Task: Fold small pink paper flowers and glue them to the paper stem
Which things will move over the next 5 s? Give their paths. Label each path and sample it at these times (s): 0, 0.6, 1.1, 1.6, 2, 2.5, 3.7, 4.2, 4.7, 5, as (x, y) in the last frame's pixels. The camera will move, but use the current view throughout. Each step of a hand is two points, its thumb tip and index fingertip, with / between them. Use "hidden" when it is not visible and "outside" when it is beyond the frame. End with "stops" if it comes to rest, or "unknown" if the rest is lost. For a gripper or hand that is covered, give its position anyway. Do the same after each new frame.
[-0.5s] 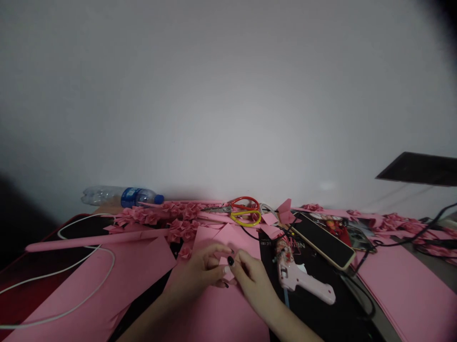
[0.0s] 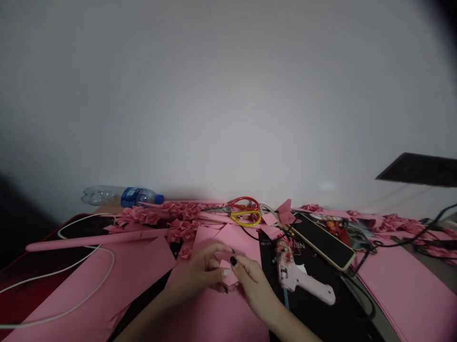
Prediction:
small folded pink paper: (228, 271) (229, 270) (227, 260) (228, 260) (228, 260) (228, 259) (227, 256) (224, 262) stops
left hand: (235, 272)/(233, 257) (235, 269)/(233, 254) (228, 255)/(227, 256) (223, 256)/(227, 255) (224, 258)/(229, 256) (220, 258)/(229, 253) (220, 256)/(226, 245) (221, 245)/(213, 273) (225, 254)/(216, 276) (229, 256)/(219, 277)
right hand: (228, 258)/(226, 284) (230, 257)/(232, 277) (230, 255)/(238, 276) (228, 263)/(229, 286) (229, 262)/(230, 287) (230, 261)/(231, 285) (231, 259)/(232, 279) (227, 263)/(230, 287) (228, 258)/(230, 278) (230, 258)/(230, 277)

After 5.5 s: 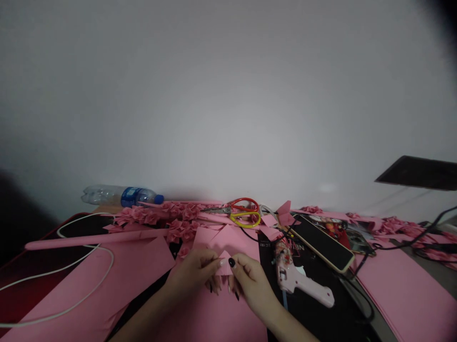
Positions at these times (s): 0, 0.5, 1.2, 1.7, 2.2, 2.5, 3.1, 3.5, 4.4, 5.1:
small folded pink paper: (225, 265) (225, 265) (229, 258) (230, 256) (229, 257) (230, 257) (228, 259) (228, 260) (225, 261) (226, 263)
left hand: (229, 257)/(218, 277) (230, 258)/(217, 276) (229, 259)/(218, 276) (226, 259)/(220, 270) (226, 258)/(223, 268) (226, 255)/(224, 266) (225, 257)/(224, 268) (225, 260)/(223, 271) (225, 261)/(219, 273) (229, 265)/(218, 276)
right hand: (228, 258)/(228, 277) (228, 257)/(230, 278) (223, 262)/(237, 274) (226, 257)/(235, 271) (227, 258)/(237, 271) (227, 258)/(237, 271) (226, 259)/(234, 272) (224, 262)/(232, 276) (226, 259)/(230, 280) (228, 264)/(232, 282)

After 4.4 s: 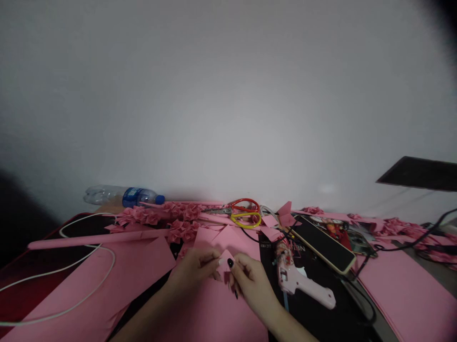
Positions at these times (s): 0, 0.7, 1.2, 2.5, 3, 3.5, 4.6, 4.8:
left hand: (226, 261)/(220, 273) (230, 265)/(219, 276) (223, 254)/(219, 258) (223, 259)/(226, 267) (226, 259)/(228, 265) (226, 259)/(227, 267) (232, 265)/(233, 268) (232, 263)/(233, 266)
right hand: (227, 259)/(231, 280) (229, 264)/(233, 282) (232, 256)/(236, 275) (231, 264)/(229, 255) (231, 265)/(228, 255) (231, 265)/(228, 255) (238, 263)/(228, 254) (239, 262)/(229, 254)

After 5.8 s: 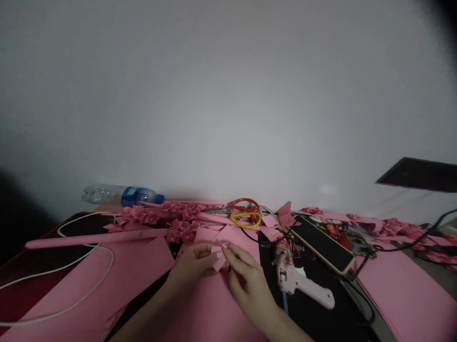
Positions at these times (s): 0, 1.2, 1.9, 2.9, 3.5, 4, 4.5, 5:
small folded pink paper: (219, 257) (224, 270) (227, 268) (224, 262) (224, 262) (226, 259) stops
left hand: (226, 253)/(224, 252) (233, 270)/(228, 271) (230, 265)/(230, 274) (227, 257)/(229, 255) (224, 259)/(230, 257) (218, 253)/(224, 249) stops
right hand: (233, 271)/(219, 247) (229, 260)/(237, 277) (232, 258)/(240, 275) (230, 257)/(235, 269) (228, 259)/(235, 270) (230, 258)/(231, 271) stops

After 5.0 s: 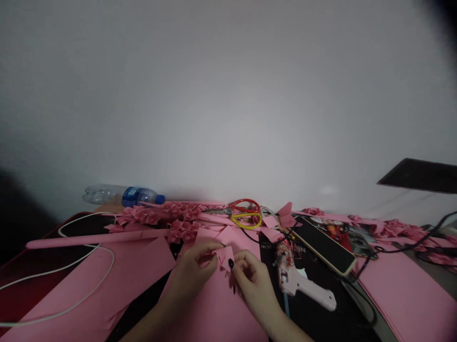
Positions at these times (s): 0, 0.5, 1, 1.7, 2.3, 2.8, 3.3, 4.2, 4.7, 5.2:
left hand: (216, 257)/(224, 248) (218, 255)/(222, 251) (225, 254)/(226, 242) (228, 253)/(220, 272) (230, 257)/(222, 274) (230, 258)/(222, 275) (233, 263)/(221, 275) (227, 252)/(221, 270) (226, 254)/(221, 273) (227, 254)/(224, 267)

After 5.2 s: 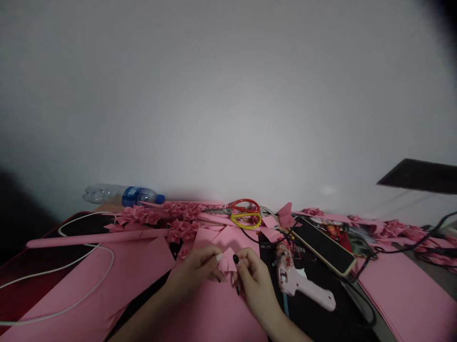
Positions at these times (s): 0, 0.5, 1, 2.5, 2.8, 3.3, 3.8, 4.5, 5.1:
small folded pink paper: (228, 261) (228, 262) (226, 265) (225, 263) (225, 265) (224, 266) (224, 267) (226, 270) (225, 271)
left hand: (227, 254)/(224, 267) (228, 260)/(218, 268) (231, 260)/(225, 271) (230, 258)/(224, 269) (232, 260)/(227, 271) (232, 261)/(230, 272) (233, 259)/(234, 266) (238, 275)/(225, 277) (235, 274)/(227, 279)
right hand: (233, 256)/(235, 265) (233, 257)/(234, 266) (232, 259)/(230, 266) (229, 273)/(227, 260) (229, 266)/(229, 267) (233, 265)/(234, 278) (232, 261)/(235, 274) stops

